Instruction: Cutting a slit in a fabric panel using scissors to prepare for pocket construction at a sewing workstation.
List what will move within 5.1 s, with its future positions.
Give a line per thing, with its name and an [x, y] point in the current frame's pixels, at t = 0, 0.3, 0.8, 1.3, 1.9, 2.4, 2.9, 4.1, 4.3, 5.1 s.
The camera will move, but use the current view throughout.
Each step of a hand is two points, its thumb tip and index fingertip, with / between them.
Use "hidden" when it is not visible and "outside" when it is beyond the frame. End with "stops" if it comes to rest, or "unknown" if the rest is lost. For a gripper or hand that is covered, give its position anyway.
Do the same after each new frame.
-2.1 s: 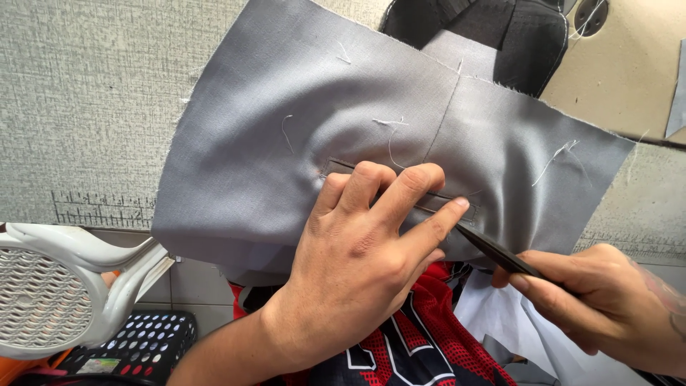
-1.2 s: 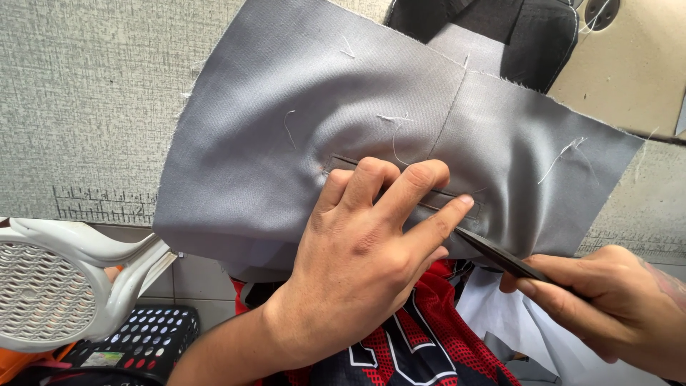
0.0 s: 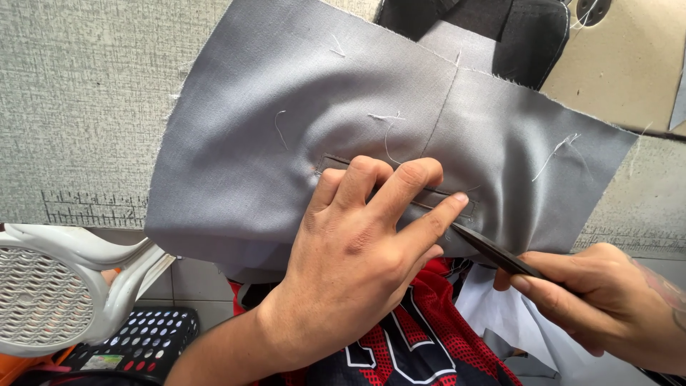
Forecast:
gray fabric panel with pocket slit: [360, 133] [362, 135] [365, 134] [364, 133] [363, 131] [362, 130] [421, 156] [492, 139] [524, 144] [511, 139]
black tailor's scissors: [528, 272] [531, 269] [530, 272] [528, 272] [525, 270] [534, 277] outside outside stops
left hand: [441, 242]/[459, 198] [443, 226]/[459, 198] [443, 243]/[462, 198] [446, 226]/[461, 197] [444, 237]/[461, 197] [445, 239]/[464, 198] [471, 220]/[471, 245] [552, 222]/[520, 227] [569, 179]/[533, 188] [574, 205]/[525, 233]
right hand: [523, 283]/[497, 300] [527, 280]/[494, 285] [529, 282]/[504, 293] [527, 288]/[496, 275] [522, 283]/[492, 286] [526, 285]/[493, 276] outside/[680, 67] [519, 249]/[541, 228] [525, 249]/[544, 231] [529, 247]/[549, 229]

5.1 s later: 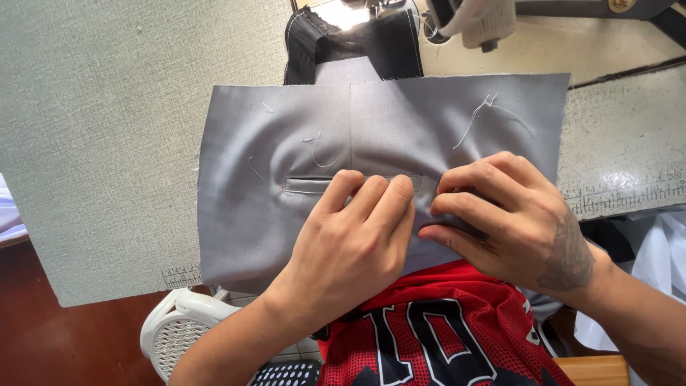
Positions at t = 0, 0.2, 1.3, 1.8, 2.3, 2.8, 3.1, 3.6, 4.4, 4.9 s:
gray fabric panel with pocket slit: [357, 161] [377, 162] [386, 149] [365, 148] [367, 150] [367, 155] [381, 159] [374, 159] [323, 174] [284, 181]
black tailor's scissors: [620, 5] [620, 5] [620, 5] [620, 5] [620, 5] [620, 5] [620, 5] [620, 5] [620, 5] outside
left hand: [404, 192]/[394, 220] [369, 175]/[365, 181] [376, 160]/[374, 169] [386, 181]/[377, 203] [407, 147]/[397, 159] [414, 153]/[401, 151] [370, 146]/[369, 161] [363, 136]/[359, 161] [348, 221]/[350, 235] [335, 218]/[336, 227]
right hand: [421, 229]/[438, 210] [420, 230]/[438, 212] [426, 218]/[430, 210] [425, 218]/[428, 209] [426, 220]/[429, 211] [435, 209]/[440, 199] [433, 206]/[438, 198] [433, 206]/[436, 199] [583, 35]/[600, 14] [621, 1]/outside

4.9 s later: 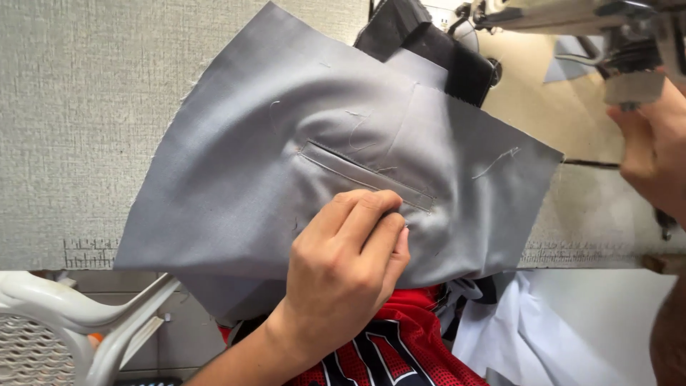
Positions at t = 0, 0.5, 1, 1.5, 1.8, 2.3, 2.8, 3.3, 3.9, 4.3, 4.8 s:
gray fabric panel with pocket slit: [345, 161] [325, 161] [327, 160] stops
black tailor's scissors: [638, 75] [520, 270] [506, 260] [511, 258] [507, 254] [506, 254] [505, 254] [504, 255] [508, 246] [500, 252] [507, 247]
left hand: [399, 218]/[395, 227] [407, 227]/[396, 208] [406, 232]/[392, 208] stops
right hand: [615, 108]/[609, 104] [496, 255]/[453, 261] [477, 256]/[454, 279] [482, 261]/[463, 270] [488, 255]/[471, 276] [484, 255]/[474, 286] [483, 254]/[472, 288] [483, 259]/[471, 283] [485, 244]/[467, 267] [480, 252]/[472, 285] [487, 248]/[477, 289]

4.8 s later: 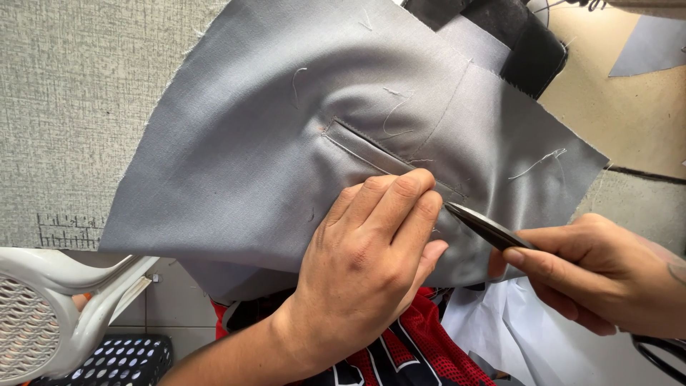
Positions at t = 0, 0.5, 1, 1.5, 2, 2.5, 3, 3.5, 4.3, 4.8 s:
gray fabric panel with pocket slit: [358, 144] [357, 142] [359, 143] [360, 143] [384, 143] [422, 180] [456, 158] [435, 160] [404, 158] [396, 153]
black tailor's scissors: [531, 252] [533, 247] [528, 254] [521, 254] [557, 267] [531, 292] [561, 256] [545, 248] [553, 272] [547, 267]
left hand: [437, 237]/[432, 204] [439, 236]/[431, 205] [439, 237]/[434, 204] [444, 236]/[437, 203] [445, 196]/[449, 213] [462, 145]/[452, 155] [485, 192]/[478, 192] [490, 217]/[456, 213] [461, 207]/[457, 234] [447, 198]/[449, 231]
right hand: [514, 253]/[494, 294] [519, 252]/[501, 283] [512, 254]/[494, 290] [509, 256]/[489, 281] [547, 255]/[509, 249] [498, 273]/[490, 224] [529, 239]/[498, 187] [506, 232]/[480, 183] [527, 277]/[495, 297] [509, 274]/[531, 309]

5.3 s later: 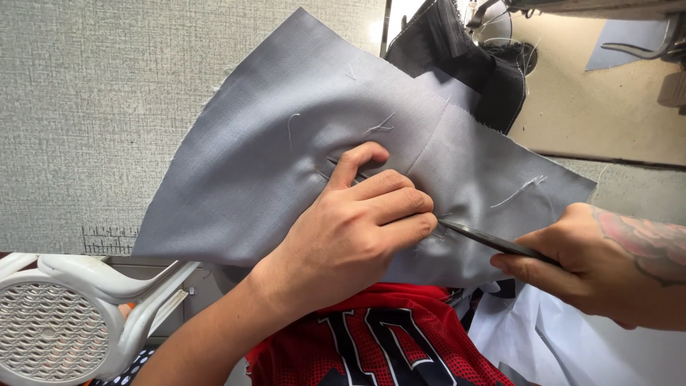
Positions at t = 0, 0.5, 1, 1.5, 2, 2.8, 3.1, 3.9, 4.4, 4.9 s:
gray fabric panel with pocket slit: [359, 159] [356, 161] [351, 163] [350, 159] [349, 162] [368, 173] [382, 186] [354, 177] [359, 169] [374, 174]
black tailor's scissors: [541, 257] [542, 255] [545, 253] [544, 250] [540, 243] [531, 257] [532, 258] [517, 275] [495, 249] [518, 245]
left hand: [412, 202]/[420, 230] [417, 208]/[420, 233] [406, 207]/[422, 234] [407, 206]/[419, 235] [407, 207]/[419, 236] [436, 222]/[422, 243] [452, 256]/[424, 270] [417, 248]/[415, 263] [420, 238]/[422, 258] [448, 228]/[444, 240]
right hand: [499, 264]/[544, 287] [501, 258]/[557, 275] [503, 262]/[554, 288] [507, 256]/[565, 270] [499, 252]/[570, 264] [482, 254]/[454, 217] [485, 253]/[450, 222] [471, 282]/[465, 258] [444, 263]/[442, 230] [453, 259]/[445, 252]

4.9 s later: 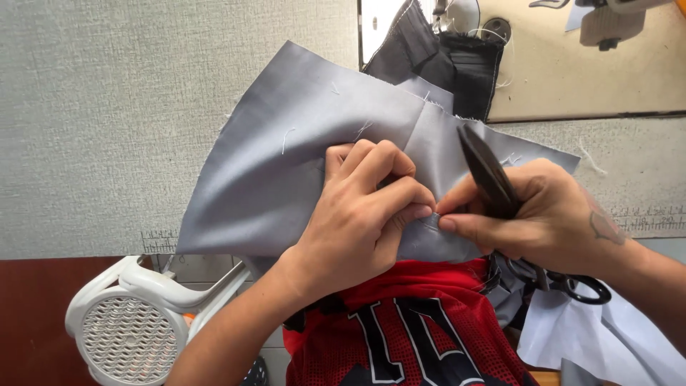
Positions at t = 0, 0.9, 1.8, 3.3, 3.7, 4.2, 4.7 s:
gray fabric panel with pocket slit: [359, 159] [377, 162] [393, 161] [384, 155] [378, 155] [375, 155] [378, 148]
black tailor's scissors: [506, 209] [508, 202] [508, 198] [500, 190] stops
left hand: [424, 196]/[423, 208] [446, 206]/[444, 205] [458, 200]/[454, 211] [384, 159]/[379, 175] [442, 192]/[432, 201] [387, 166]/[380, 171] [417, 172]/[406, 178]
right hand: [445, 229]/[439, 225] [454, 213]/[448, 216] [453, 210]/[447, 213] [448, 196]/[450, 210] [450, 197]/[451, 216] [448, 196]/[453, 215] [443, 197]/[459, 220]

